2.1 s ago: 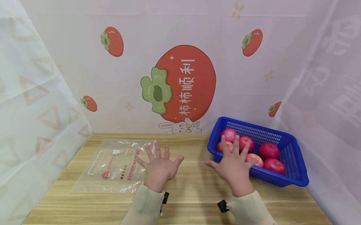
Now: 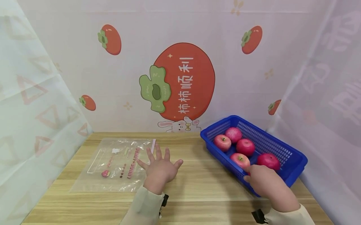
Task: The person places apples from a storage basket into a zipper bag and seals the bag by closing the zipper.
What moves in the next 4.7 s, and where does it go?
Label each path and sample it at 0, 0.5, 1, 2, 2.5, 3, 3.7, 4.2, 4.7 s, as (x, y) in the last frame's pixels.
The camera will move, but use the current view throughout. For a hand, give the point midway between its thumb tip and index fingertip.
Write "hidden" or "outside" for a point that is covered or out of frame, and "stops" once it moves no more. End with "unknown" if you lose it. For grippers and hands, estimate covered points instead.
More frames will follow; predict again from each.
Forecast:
clear zipper bag: (115, 165) (115, 165) (115, 165) (115, 165) (115, 165) (115, 165) (117, 166) (120, 167) (129, 165)
right hand: (243, 175) (244, 188) (237, 187) (233, 178) (228, 173) (183, 168) (160, 168) (159, 168) (157, 169)

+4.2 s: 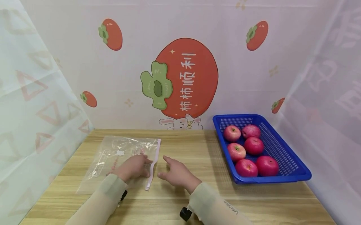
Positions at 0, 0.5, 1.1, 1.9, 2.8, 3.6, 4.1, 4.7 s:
clear zipper bag: (121, 164) (130, 162) (138, 162) (144, 162) (145, 166) stops
left hand: (149, 171) (155, 168) (160, 166) (148, 152) (149, 156) (148, 148) (147, 143) (150, 148)
right hand: (160, 166) (158, 167) (158, 167) (167, 171) (171, 170) (172, 167) (163, 168) (165, 178)

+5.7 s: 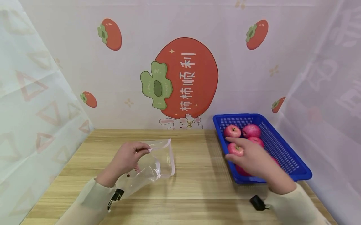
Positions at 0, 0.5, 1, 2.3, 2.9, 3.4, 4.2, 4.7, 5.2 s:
red apple with pale yellow top: (267, 166) (267, 166) (267, 166) (266, 166) (263, 161) (261, 160) (261, 161) (259, 159) (258, 159)
right hand: (226, 148) (264, 147) (263, 157) (267, 167) (264, 158) (263, 161) (265, 164) (263, 158) (259, 158)

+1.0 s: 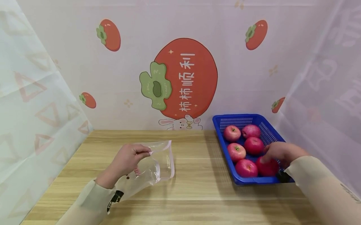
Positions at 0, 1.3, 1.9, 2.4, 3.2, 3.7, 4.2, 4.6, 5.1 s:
red apple with pale yellow top: (267, 166) (266, 166) (263, 162) (260, 160) (261, 161) (259, 159) (258, 159) (259, 159) (258, 150)
right hand: (263, 158) (266, 167) (264, 158) (263, 161) (265, 165) (262, 159) (259, 159) (258, 159) (257, 151)

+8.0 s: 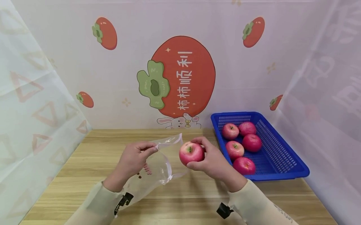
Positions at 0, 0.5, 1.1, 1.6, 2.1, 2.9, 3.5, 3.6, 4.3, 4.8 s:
red apple with pale yellow top: (191, 154) (188, 158) (188, 160) (188, 160) (187, 161) (141, 175) stops
right hand: (189, 154) (184, 157) (184, 158) (184, 158) (184, 158) (190, 155) (222, 137) (227, 136) (241, 154) (240, 165)

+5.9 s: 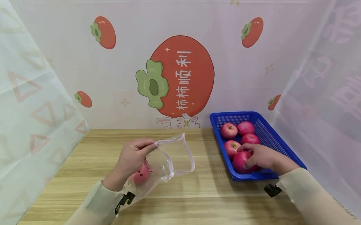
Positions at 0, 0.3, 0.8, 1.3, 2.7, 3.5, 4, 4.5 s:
deep red apple: (244, 162) (242, 154) (231, 147) (212, 149) (161, 176) stops
right hand: (243, 161) (241, 151) (235, 141) (216, 144) (193, 152) (213, 140) (238, 129) (236, 138)

